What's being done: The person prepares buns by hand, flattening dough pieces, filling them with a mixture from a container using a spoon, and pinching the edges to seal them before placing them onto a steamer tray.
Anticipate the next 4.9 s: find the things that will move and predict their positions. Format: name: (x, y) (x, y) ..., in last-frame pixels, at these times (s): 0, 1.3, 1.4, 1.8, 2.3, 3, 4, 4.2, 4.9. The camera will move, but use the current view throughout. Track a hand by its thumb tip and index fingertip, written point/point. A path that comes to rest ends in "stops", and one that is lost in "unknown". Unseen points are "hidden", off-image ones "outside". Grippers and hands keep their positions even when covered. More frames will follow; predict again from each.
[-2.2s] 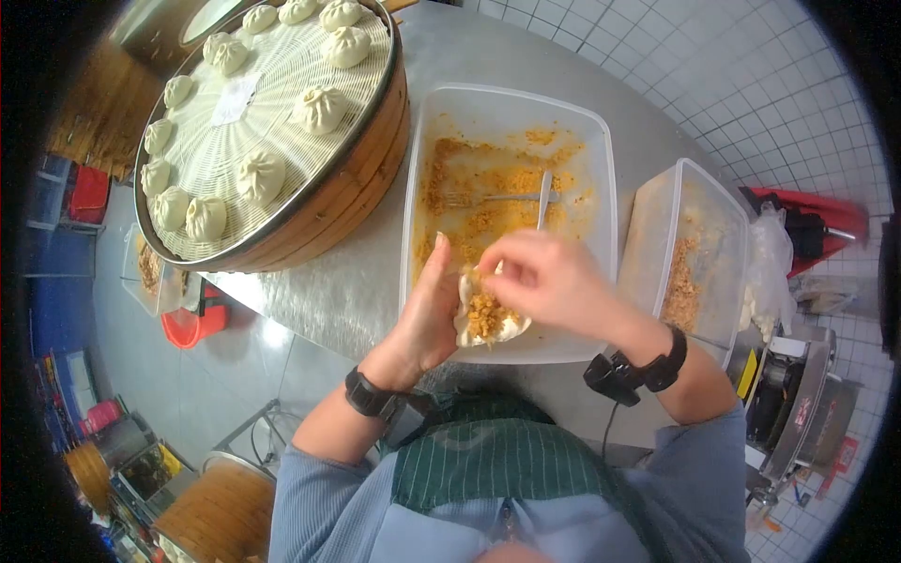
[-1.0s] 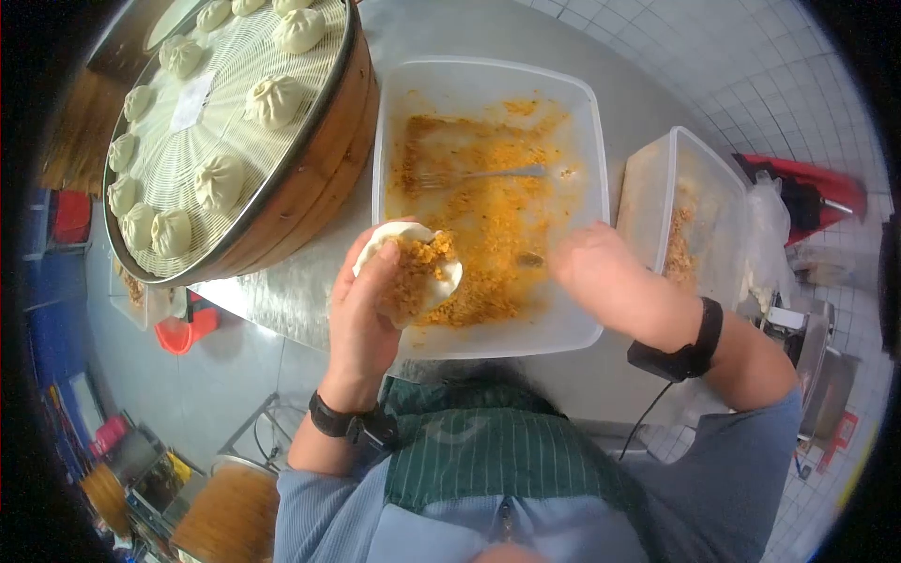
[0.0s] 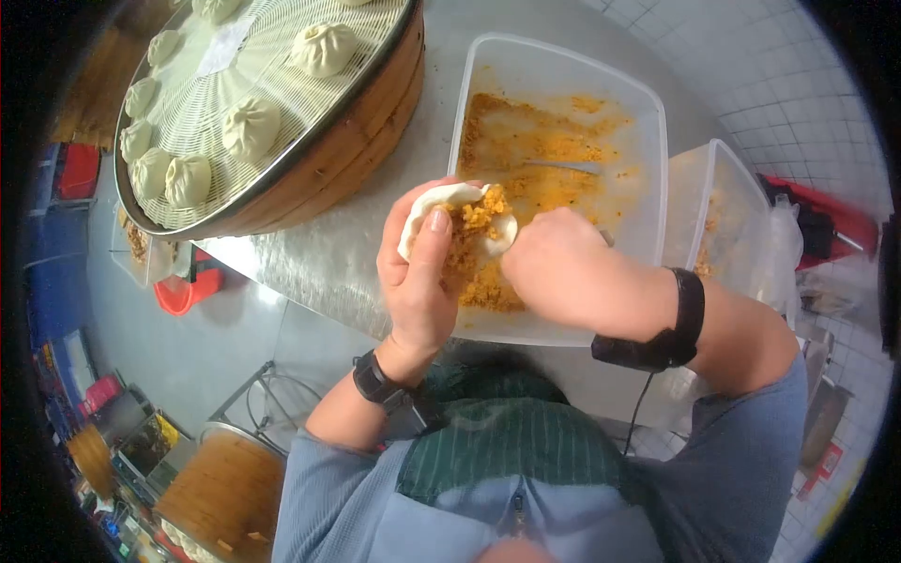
white dough bun with orange filling: (462, 229) (470, 227) (469, 227) (467, 223) (463, 225) (464, 222) (553, 284) (540, 279) (532, 272)
metal spoon: (605, 238) (649, 384) stops
metal fork: (552, 165) (543, 174) (542, 174) (576, 219) (512, 308) (515, 324) (623, 352) (651, 329) (635, 373)
left hand: (434, 214)/(446, 180) (445, 211)/(459, 180) (444, 208)/(459, 180) (454, 209)/(462, 183) (440, 209)/(453, 183) (445, 201)/(458, 179) (573, 279)/(571, 252) (558, 262)/(558, 240) (543, 256)/(547, 236)
right hand: (534, 277)/(540, 277) (572, 181)/(566, 178) (574, 188)/(567, 181) (604, 228)/(612, 234) (553, 306)/(558, 305) (536, 324)/(530, 324) (629, 364)/(626, 347) (653, 362)/(652, 345) (643, 381)/(640, 370)

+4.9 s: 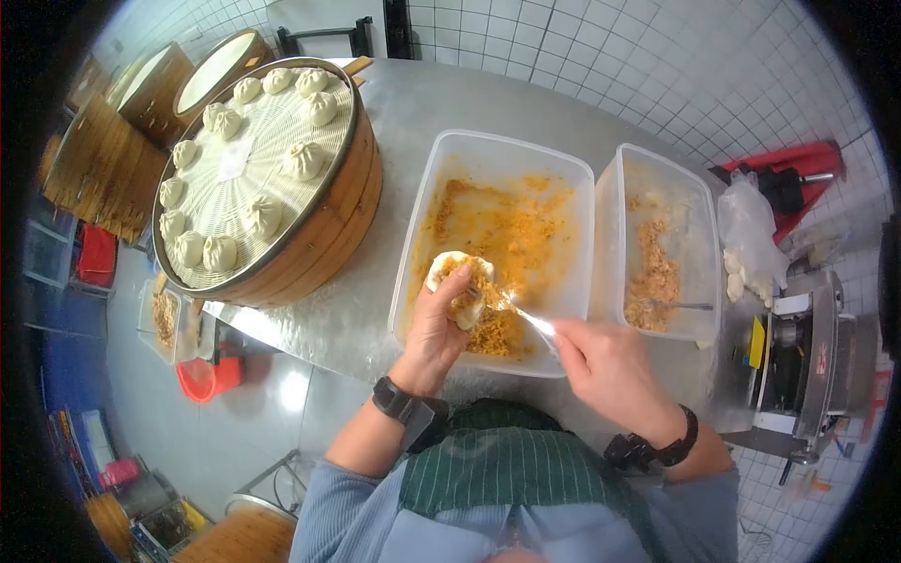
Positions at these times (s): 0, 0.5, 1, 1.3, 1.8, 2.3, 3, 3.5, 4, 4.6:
white dough bun with orange filling: (462, 286) (444, 284) (451, 289) (467, 300) (482, 308) (482, 323) (476, 291) (478, 305) (479, 301) (483, 311)
left hand: (463, 269)/(471, 259) (451, 285)/(452, 259) (458, 286)/(460, 264) (470, 284)/(480, 272) (488, 295)/(495, 278) (487, 323)/(498, 296) (458, 278)/(485, 277) (475, 303)/(489, 289) (477, 292)/(490, 279) (479, 307)/(496, 302)
right hand: (563, 339)/(562, 333) (575, 296)/(575, 299) (504, 291)/(506, 285) (503, 294)/(497, 288) (508, 295)/(505, 285) (501, 306)/(501, 294) (504, 288)/(503, 277) (496, 303)/(494, 290) (499, 294)/(500, 282) (496, 305)/(494, 289)

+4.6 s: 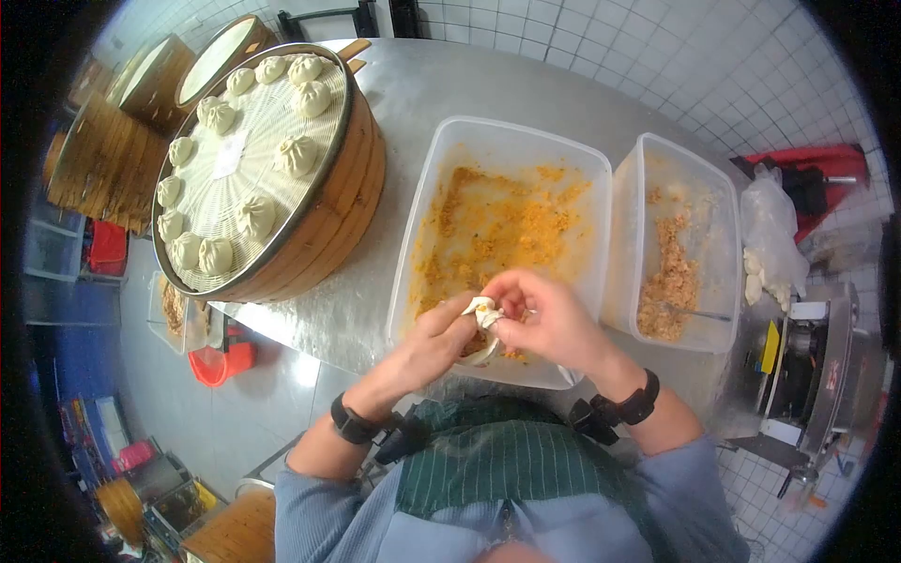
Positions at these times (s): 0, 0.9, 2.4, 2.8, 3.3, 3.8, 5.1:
white dough bun with orange filling: (481, 325) (477, 313) (462, 334) (464, 331) (449, 325) (401, 299) (406, 325)
left hand: (478, 320)/(497, 313) (477, 317)/(489, 286) (444, 257)/(485, 301) (443, 271)/(481, 309) (431, 248)/(468, 299) (366, 234)/(418, 283) (369, 266)/(431, 298)
right hand: (495, 321)/(494, 303) (499, 315)/(500, 296) (485, 327)/(487, 314) (482, 325)/(483, 317) (473, 326)/(462, 316) (418, 299)/(419, 282) (416, 325)/(422, 318)

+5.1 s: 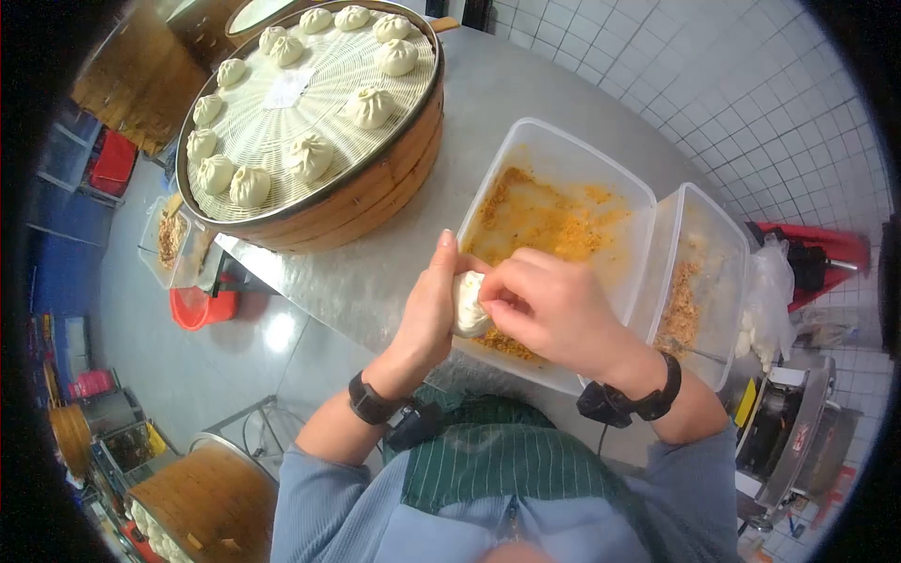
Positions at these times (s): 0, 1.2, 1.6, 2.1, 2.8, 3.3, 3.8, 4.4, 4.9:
white dough bun with orange filling: (473, 303) (426, 304) (428, 306) (435, 306) (509, 365) (507, 368) (403, 367) (324, 301) (324, 292)
left hand: (442, 235)/(495, 282) (387, 247)/(442, 282) (387, 248)/(443, 281) (395, 249)/(450, 280) (485, 284)/(523, 317) (487, 305)/(538, 347) (368, 315)/(423, 338) (313, 258)/(337, 285) (316, 247)/(341, 276)
right hand: (494, 303)/(500, 297) (503, 282)/(505, 280) (488, 296)/(487, 290) (511, 285)/(510, 281) (534, 368)/(535, 357) (576, 368)/(564, 354) (566, 267)/(553, 264) (508, 239)/(506, 236) (502, 213)/(505, 217)

